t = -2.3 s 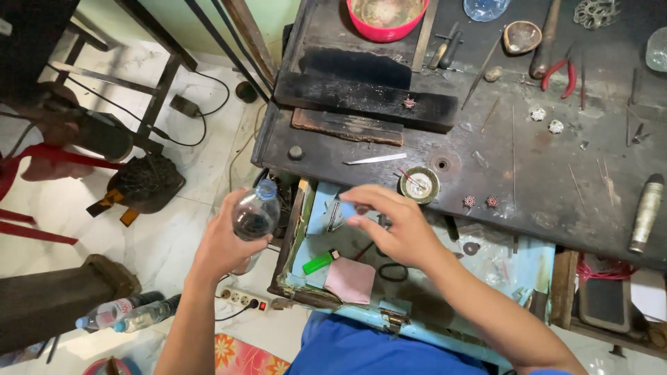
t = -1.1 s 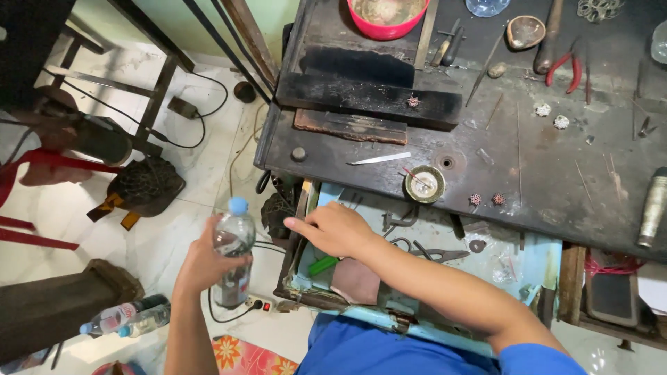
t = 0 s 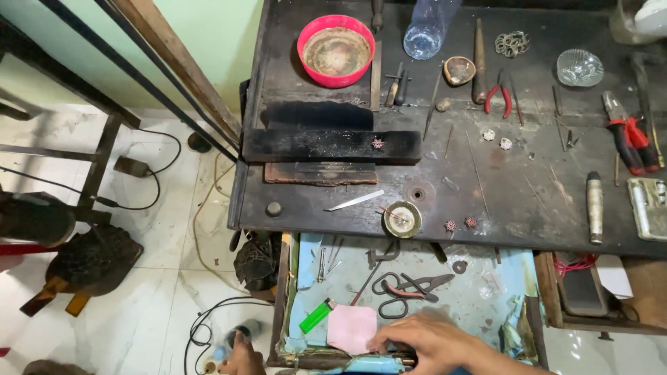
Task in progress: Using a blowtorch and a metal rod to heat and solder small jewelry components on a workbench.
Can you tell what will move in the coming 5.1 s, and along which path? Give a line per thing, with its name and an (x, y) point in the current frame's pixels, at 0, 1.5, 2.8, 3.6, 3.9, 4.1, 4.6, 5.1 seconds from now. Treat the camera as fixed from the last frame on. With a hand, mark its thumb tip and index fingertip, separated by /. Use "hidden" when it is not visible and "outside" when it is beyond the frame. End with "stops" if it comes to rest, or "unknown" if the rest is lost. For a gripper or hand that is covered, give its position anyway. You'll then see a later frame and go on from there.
small clear plastic bottle: (237, 339) hidden (221, 362) stops
blue bottle cap: (219, 354) hidden (216, 369) stops
light blue lined drawer: (406, 302) (393, 270) (399, 263) stops
metal blowtorch: hidden hidden hidden hidden (230, 232) (225, 232) (225, 233) (217, 187)
left hand: (254, 336)/(251, 339) (242, 205)/(239, 194) (246, 242)/(250, 232) (246, 239)/(250, 240) (243, 234)/(242, 235) (250, 239)/(237, 234) (250, 246)/(243, 239) (222, 197)/(228, 199)
right hand: outside/(374, 350) (393, 294)/(383, 276) (395, 291)/(384, 275) (395, 291)/(384, 274) (395, 292)/(383, 274) (395, 292)/(382, 274) (395, 292)/(383, 274) (394, 291)/(389, 273)

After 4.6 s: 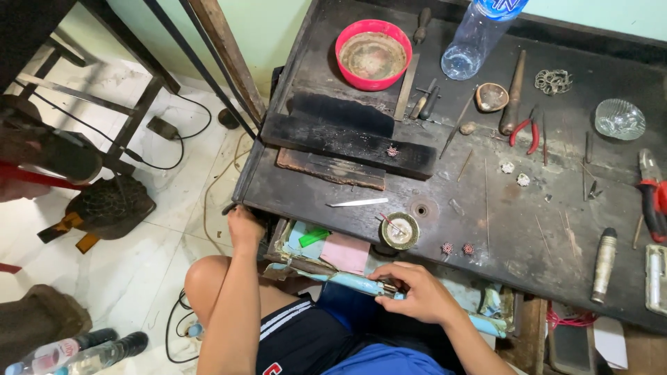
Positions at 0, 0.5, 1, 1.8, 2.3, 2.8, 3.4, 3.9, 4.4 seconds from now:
metal blowtorch: (233, 206) (235, 161) (236, 117) (273, 220) (287, 237) (426, 261) (406, 254) stops
green lighter: (314, 236) (314, 236) (314, 236) (314, 236) (314, 236) (321, 238) (390, 206) (397, 203) (383, 237)
left hand: (254, 225)/(249, 217) (237, 171)/(242, 175) (239, 144)/(242, 148) (287, 255)/(287, 264) (297, 267)/(317, 259) (318, 244)/(311, 246) (396, 174)/(397, 214) (396, 161)/(410, 198) (383, 209)/(398, 238)
right hand: (378, 299)/(370, 280) (376, 298)/(376, 279) (410, 315)/(401, 327) (297, 314)/(302, 295) (321, 283)/(310, 264) (397, 297)/(389, 278) (385, 307)/(414, 267) (384, 309)/(418, 266) (381, 305)/(417, 262)

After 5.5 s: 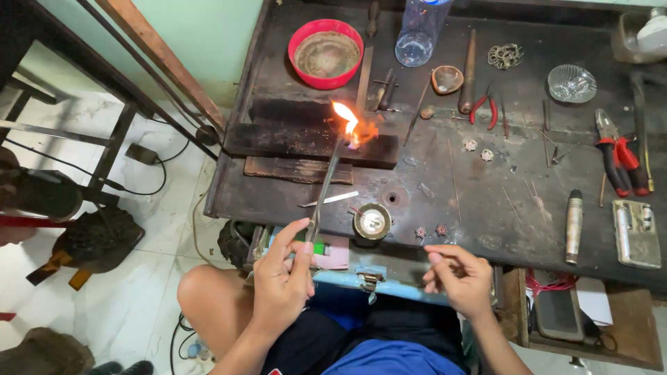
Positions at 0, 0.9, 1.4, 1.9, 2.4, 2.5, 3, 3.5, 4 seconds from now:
metal blowtorch: (318, 211) (323, 215) (324, 209) (318, 210) (319, 198) (318, 198) (314, 213) (326, 222) (351, 222)
left hand: (308, 249)/(308, 221) (311, 251)/(314, 228) (314, 242)/(317, 217) (307, 248)/(309, 223) (306, 233)/(308, 209) (304, 234)/(307, 209) (303, 254)/(302, 230) (314, 261)/(316, 238) (338, 263)/(344, 243)
right hand: (433, 257)/(427, 250) (467, 240)/(463, 236) (464, 240)/(460, 238) (468, 240)/(459, 245) (469, 242)/(458, 256) stops

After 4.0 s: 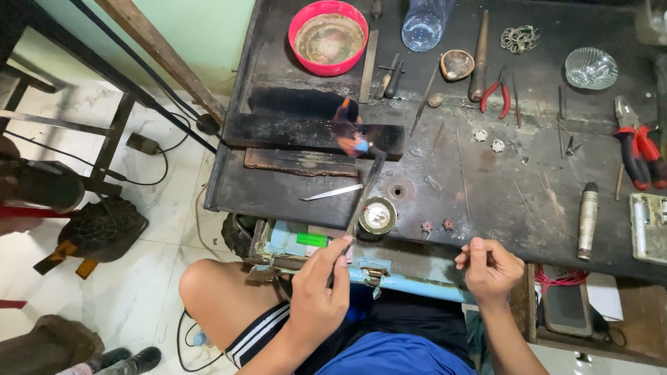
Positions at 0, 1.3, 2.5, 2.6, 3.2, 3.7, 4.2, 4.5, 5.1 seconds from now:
metal blowtorch: (355, 218) (309, 189) (327, 217) (328, 217) (354, 223) (366, 222) (337, 223) (320, 214) (326, 215)
left hand: (342, 260)/(348, 239) (297, 226)/(298, 200) (316, 258)/(318, 235) (316, 258)/(318, 235) (340, 260)/(350, 239) (344, 267)/(360, 242) (326, 266)/(326, 243) (312, 261)/(309, 236) (320, 255)/(318, 231)

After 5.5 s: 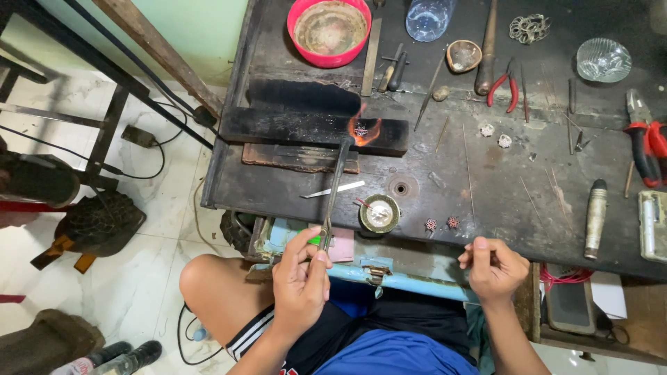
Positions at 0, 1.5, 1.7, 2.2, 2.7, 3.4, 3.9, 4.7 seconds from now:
metal blowtorch: (329, 211) (322, 182) (293, 182) (301, 192) (321, 193) (318, 195) (322, 175) (305, 182)
left hand: (321, 255)/(320, 231) (298, 217)/(309, 186) (269, 222)/(277, 188) (279, 232)/(289, 201) (299, 234)/(308, 204) (296, 235)/(306, 204) (301, 214)/(311, 184) (287, 223)/(293, 195)

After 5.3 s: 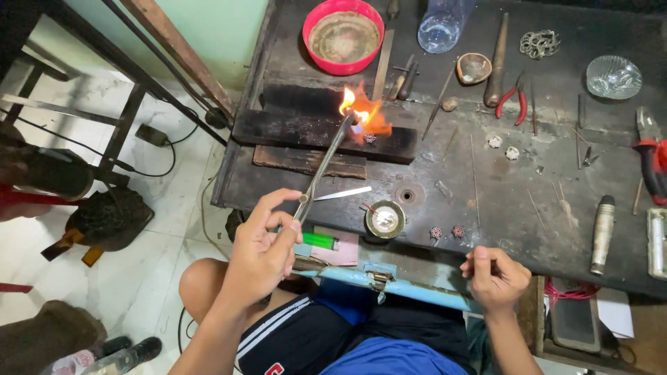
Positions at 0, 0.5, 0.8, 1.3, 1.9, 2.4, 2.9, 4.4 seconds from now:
metal blowtorch: (314, 184) (333, 209) (331, 182) (314, 195) (336, 192) (315, 197) (327, 213) (311, 198)
left hand: (294, 226)/(300, 197) (312, 247)/(322, 221) (310, 220)/(319, 191) (294, 235)/(302, 206) (317, 228)/(326, 200) (297, 235)/(303, 207) (307, 252)/(315, 225) (296, 234)/(299, 209)

